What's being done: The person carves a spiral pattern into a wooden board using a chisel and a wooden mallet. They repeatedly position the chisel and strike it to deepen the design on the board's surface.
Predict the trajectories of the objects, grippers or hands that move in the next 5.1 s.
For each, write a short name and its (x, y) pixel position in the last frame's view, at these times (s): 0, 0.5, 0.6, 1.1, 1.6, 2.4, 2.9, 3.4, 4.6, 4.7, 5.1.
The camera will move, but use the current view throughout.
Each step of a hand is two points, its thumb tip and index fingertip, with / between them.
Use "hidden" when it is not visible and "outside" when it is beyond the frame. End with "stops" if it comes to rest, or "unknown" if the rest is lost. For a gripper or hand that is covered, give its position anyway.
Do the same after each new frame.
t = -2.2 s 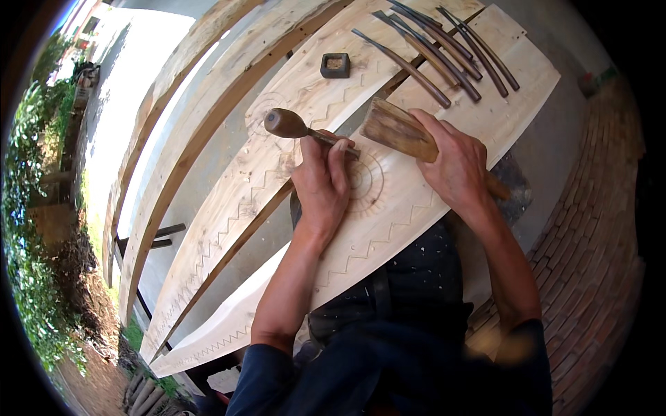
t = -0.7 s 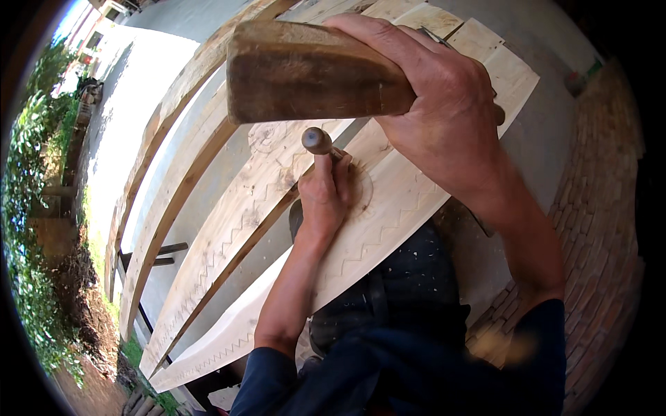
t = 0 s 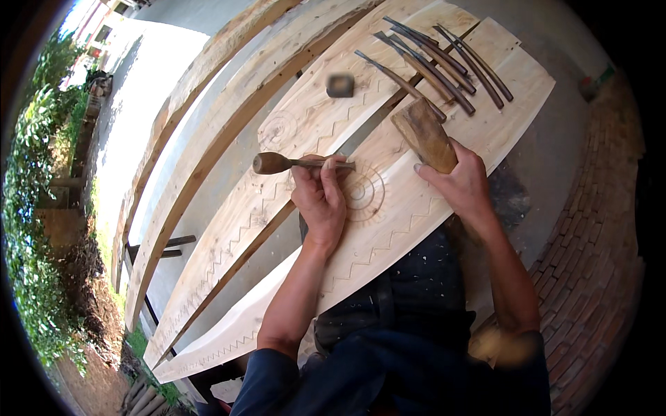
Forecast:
chisel with bulbous wooden handle: (293, 162) (296, 160) (296, 160) (300, 151) (311, 150) (332, 157) (293, 185) (287, 177) (297, 167) stops
wooden mallet: (437, 151) (437, 151) (437, 151) (437, 151) (434, 152) (351, 120) (390, 125) (424, 155) (419, 160) stops
left hand: (328, 161)/(322, 158) (329, 161)/(324, 159) (330, 161)/(325, 159) (331, 157)/(326, 155) (337, 158)/(330, 155) (343, 163)/(330, 153) (329, 168)/(321, 166) (320, 168)/(316, 166) (326, 164)/(323, 162) stops
right hand: (420, 168)/(432, 148) (420, 168)/(432, 148) (420, 168)/(433, 148) (420, 168)/(432, 148) (418, 168)/(431, 143) (343, 101)/(293, 76) (394, 134)/(396, 89) (412, 173)/(423, 146) stops

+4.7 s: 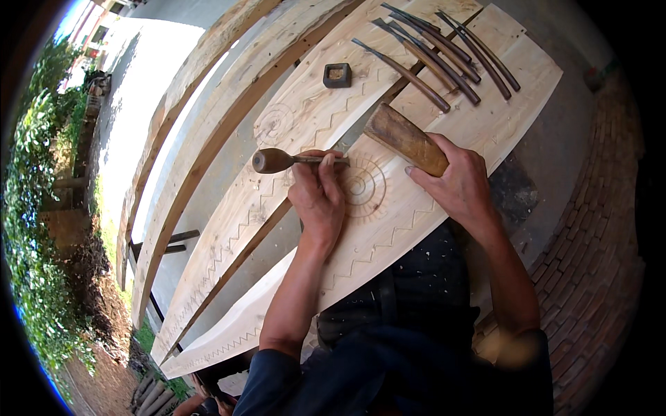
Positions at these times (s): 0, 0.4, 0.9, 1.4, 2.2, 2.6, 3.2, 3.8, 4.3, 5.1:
chisel with bulbous wooden handle: (293, 159) (292, 158) (302, 159) (314, 152) (323, 190) (288, 167) (297, 158) (312, 127) (341, 128) (335, 128)
wooden mallet: (421, 152) (419, 153) (420, 154) (337, 79) (374, 129) (432, 169) (431, 166) (430, 162) stops
left hand: (323, 157)/(320, 154) (323, 155)/(318, 154) (329, 157)/(325, 157) (340, 160)/(332, 151) (340, 165)/(335, 158) (316, 158)/(310, 157) (321, 158)/(318, 155) (333, 144)/(324, 149) (338, 156)/(333, 152) (340, 156)/(332, 154)
right hand: (412, 170)/(423, 138) (412, 169)/(423, 138) (412, 169)/(423, 139) (361, 108)/(337, 15) (394, 120)/(342, 74) (411, 184)/(421, 164) unknown

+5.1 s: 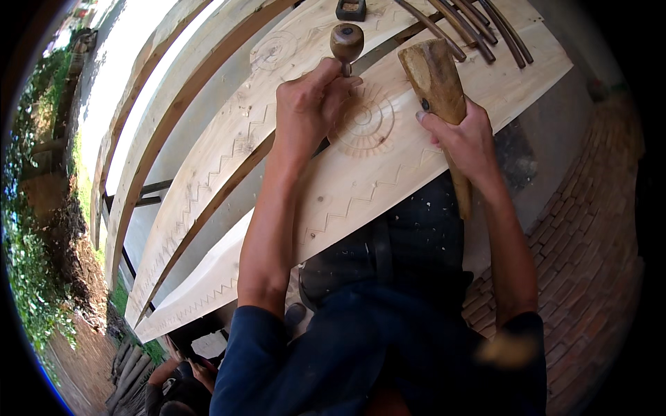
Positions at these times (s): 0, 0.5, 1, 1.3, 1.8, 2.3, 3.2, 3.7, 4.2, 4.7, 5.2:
chisel with bulbous wooden handle: (347, 55) (340, 68) (297, 64) (270, 63) (224, 65) (298, 1) (286, 57) (294, 87) (293, 91) (299, 106) (371, 51)
wooden mallet: (444, 103) (416, 4) (378, 33) (382, 23) (463, 102) (444, 109) (444, 109) (446, 106) (444, 108) (443, 105) (449, 103)
left hand: (347, 85)/(339, 81) (344, 91)/(345, 80) (337, 98)/(345, 80) (347, 90)/(346, 82) (259, 51)/(253, 49) (318, 5)/(315, 2) (305, 61)/(307, 61) (315, 82)/(319, 80) (314, 87)/(318, 82) (323, 94)/(325, 92) (365, 75)/(359, 70)
right hand: (419, 117)/(430, 110) (398, 8)/outside (394, 18)/outside (418, 22)/outside (438, 106)/(443, 105) (423, 121)/(434, 114) (426, 121)/(434, 113) (428, 115)/(436, 114) (424, 118)/(433, 111) (422, 115)/(432, 109) (431, 111)/(436, 111)

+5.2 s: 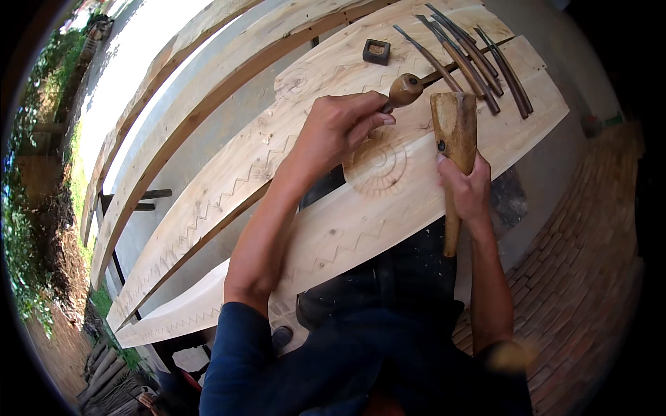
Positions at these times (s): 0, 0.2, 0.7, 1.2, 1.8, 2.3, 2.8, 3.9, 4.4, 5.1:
chisel with bulbous wooden handle: (396, 99) (395, 103) (342, 130) hidden hidden (321, 87) (328, 88) (363, 109) (372, 116) (348, 104)
wooden mallet: (456, 151) (458, 151) (447, 113) (389, 96) (439, 107) (474, 157) (463, 160) (449, 110) (452, 37) (444, 100)
left hand: (388, 120)/(382, 115) (385, 123)/(381, 116) (361, 135)/(363, 131) (335, 141)/(339, 128) (352, 137)/(362, 131) (340, 108)/(345, 107) (345, 110)/(349, 110) (358, 129)/(359, 125) (361, 132)/(365, 127) (363, 137)/(366, 127)
right hand: (440, 157)/(443, 156) (442, 157)/(444, 156) (437, 135)/(454, 94) (388, 78)/(363, 29) (459, 109)/(440, 48) (451, 173)/(466, 147) (445, 175)/(457, 152) (437, 132)/(459, 80) (438, 59)/(459, 10) (469, 101)/(451, 39)

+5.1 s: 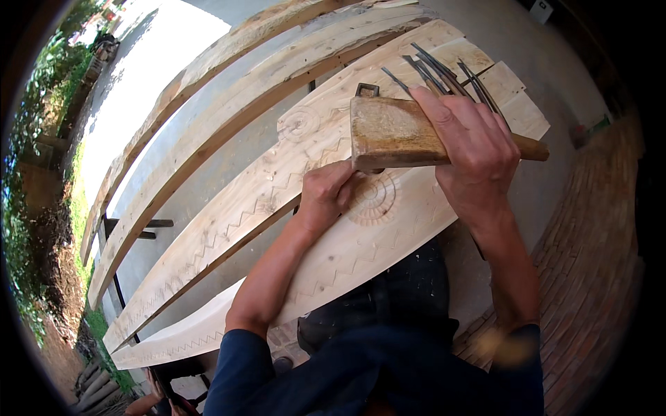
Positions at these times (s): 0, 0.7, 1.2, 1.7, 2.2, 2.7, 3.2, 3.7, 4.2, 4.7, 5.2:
chisel with bulbous wooden handle: (342, 143) (322, 134) (317, 131) (316, 132) (355, 148) (365, 150) (358, 151) (352, 150) (343, 151) (335, 152) (326, 154)
wooden mallet: (421, 135) (445, 162) (443, 161) (435, 166) (428, 165) (431, 167) (428, 164) (437, 149) (420, 130) (412, 146) (461, 178)
left hand: (356, 172)/(358, 162) (335, 153)/(338, 150) (332, 149)/(338, 152) (331, 150)/(337, 152) (350, 167)/(350, 163) (354, 167)/(354, 164) (351, 170)/(352, 163) (349, 170)/(349, 167) (348, 172)/(355, 164) (350, 177)/(356, 165) (335, 169)/(338, 165)
right hand: (444, 133)/(424, 83) (428, 175)/(445, 148) (426, 177)/(442, 147) (421, 181)/(434, 152) (421, 183)/(430, 140) (422, 185)/(433, 142) (417, 182)/(432, 141) (426, 167)/(444, 124) (439, 136)/(430, 84) (447, 155)/(428, 103) (433, 189)/(449, 167)

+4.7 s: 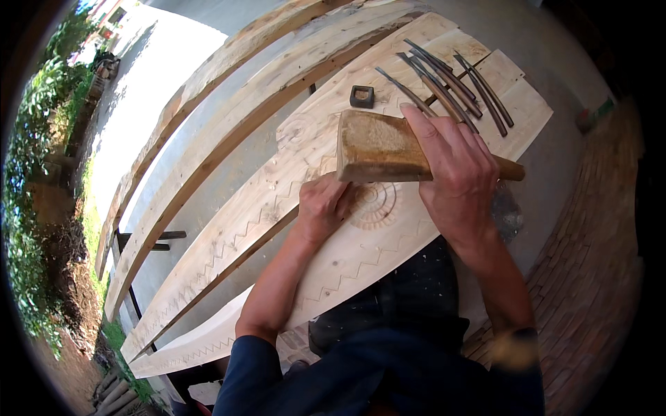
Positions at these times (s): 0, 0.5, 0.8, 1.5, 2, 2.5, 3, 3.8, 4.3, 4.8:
chisel with bulbous wooden handle: (334, 160) (326, 162) (299, 163) (309, 157) (313, 158) (342, 157) (346, 159) (359, 165) (332, 170) (304, 175)
wooden mallet: (406, 151) (462, 178) (444, 185) (438, 188) (436, 187) (436, 186) (434, 186) (485, 86) (404, 149) (434, 194)
left hand: (351, 183)/(356, 171) (335, 176)/(338, 173) (317, 172)/(319, 172) (326, 170)/(328, 171) (327, 170)/(330, 170) (342, 176)/(339, 170) (345, 178)/(343, 171) (351, 183)/(353, 174) (348, 184)/(352, 176) (325, 180)/(327, 181)
right hand: (444, 156)/(417, 106) (434, 191)/(449, 167) (423, 195)/(432, 184) (418, 194)/(426, 190) (416, 194)/(425, 189) (415, 194)/(423, 187) (414, 195)/(422, 187) (443, 123)/(450, 66) (432, 157)/(415, 111) (413, 206)/(420, 195)

